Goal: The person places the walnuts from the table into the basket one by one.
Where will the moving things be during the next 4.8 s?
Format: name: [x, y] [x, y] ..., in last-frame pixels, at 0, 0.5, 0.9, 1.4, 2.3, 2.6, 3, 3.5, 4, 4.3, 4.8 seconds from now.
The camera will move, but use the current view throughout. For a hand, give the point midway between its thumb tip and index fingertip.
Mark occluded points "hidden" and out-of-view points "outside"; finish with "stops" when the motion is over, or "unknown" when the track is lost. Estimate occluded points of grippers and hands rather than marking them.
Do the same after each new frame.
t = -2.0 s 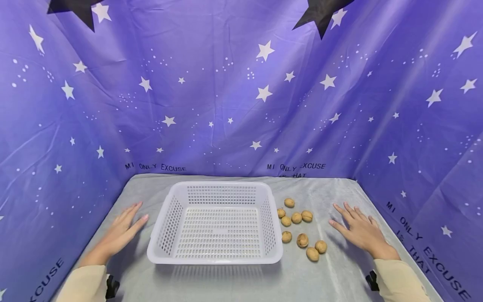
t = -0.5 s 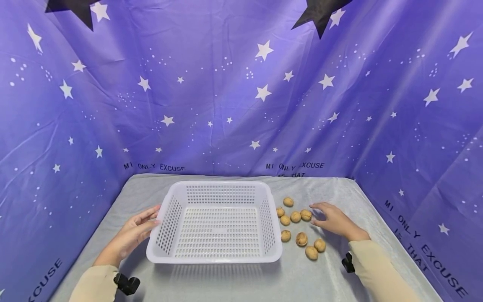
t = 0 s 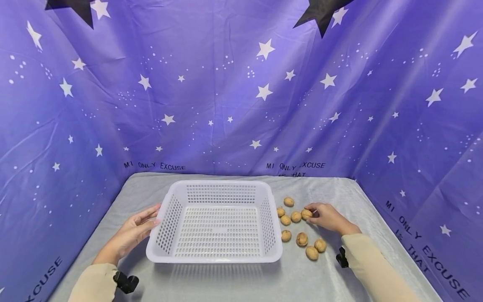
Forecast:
light brown walnut: [306, 215] [301, 199] [278, 188] [238, 190] [198, 209] stops
right hand: [310, 217] [306, 201] [281, 190] [240, 193] [199, 213] [199, 211] [201, 206] [223, 192] [263, 183] [284, 185] [291, 200]

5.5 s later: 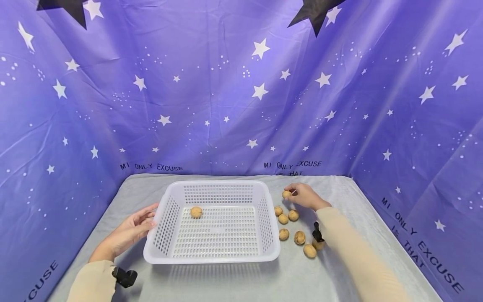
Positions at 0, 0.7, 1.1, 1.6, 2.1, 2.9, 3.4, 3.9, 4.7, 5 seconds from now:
light brown walnut: [287, 194] [270, 181] [244, 183] [220, 198] [212, 209] stops
right hand: [289, 195] [272, 182] [246, 185] [221, 200] [213, 211] [212, 207] [228, 191] [259, 188] [294, 213] [295, 216]

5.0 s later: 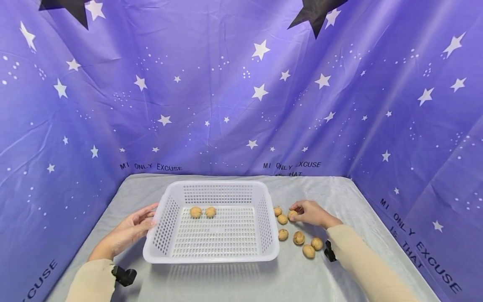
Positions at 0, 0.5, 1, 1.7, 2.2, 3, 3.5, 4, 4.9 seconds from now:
light brown walnut: [293, 216] [291, 203] [278, 189] [236, 189] [225, 202] [223, 210] stops
right hand: [294, 216] [293, 204] [279, 190] [236, 192] [226, 204] [224, 210] [226, 196] [251, 185] [279, 202]

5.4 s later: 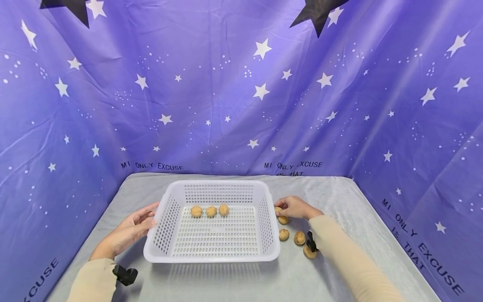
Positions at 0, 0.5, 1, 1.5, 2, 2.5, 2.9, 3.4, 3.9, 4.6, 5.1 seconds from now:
light brown walnut: [278, 211] [281, 201] [278, 189] [257, 186] [238, 195] [234, 206] [234, 209] stops
right hand: [279, 212] [283, 203] [279, 190] [258, 188] [238, 197] [236, 209] [236, 212] [239, 200] [258, 195] [287, 210] [285, 221]

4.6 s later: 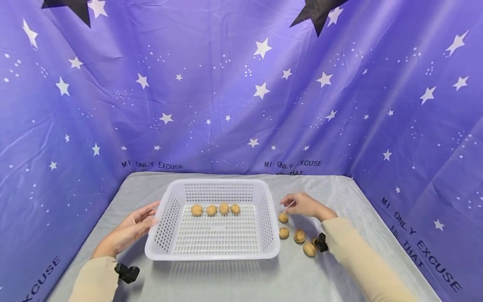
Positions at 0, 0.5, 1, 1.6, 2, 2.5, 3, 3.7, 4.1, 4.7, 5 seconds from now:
light brown walnut: [283, 217] [283, 218] [281, 201] [257, 191] [223, 199] [195, 220] [192, 227] stops
right hand: [287, 209] [285, 220] [283, 202] [258, 192] [224, 202] [195, 224] [193, 229] [200, 217] [221, 210] [267, 208] [283, 212]

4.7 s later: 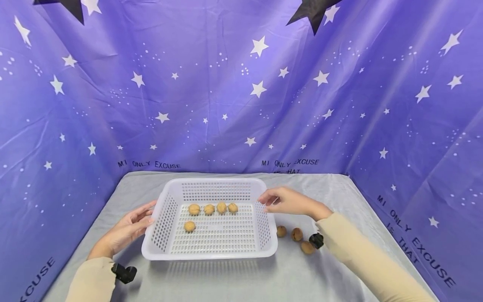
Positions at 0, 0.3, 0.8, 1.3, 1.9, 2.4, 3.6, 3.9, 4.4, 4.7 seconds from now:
light brown walnut: [281, 232] [281, 232] [281, 232] [281, 229] [281, 204] [255, 195] [206, 222] stops
right hand: [265, 207] [280, 210] [284, 230] [283, 230] [283, 205] [258, 198] [206, 225] [204, 226] [208, 220] [217, 213]

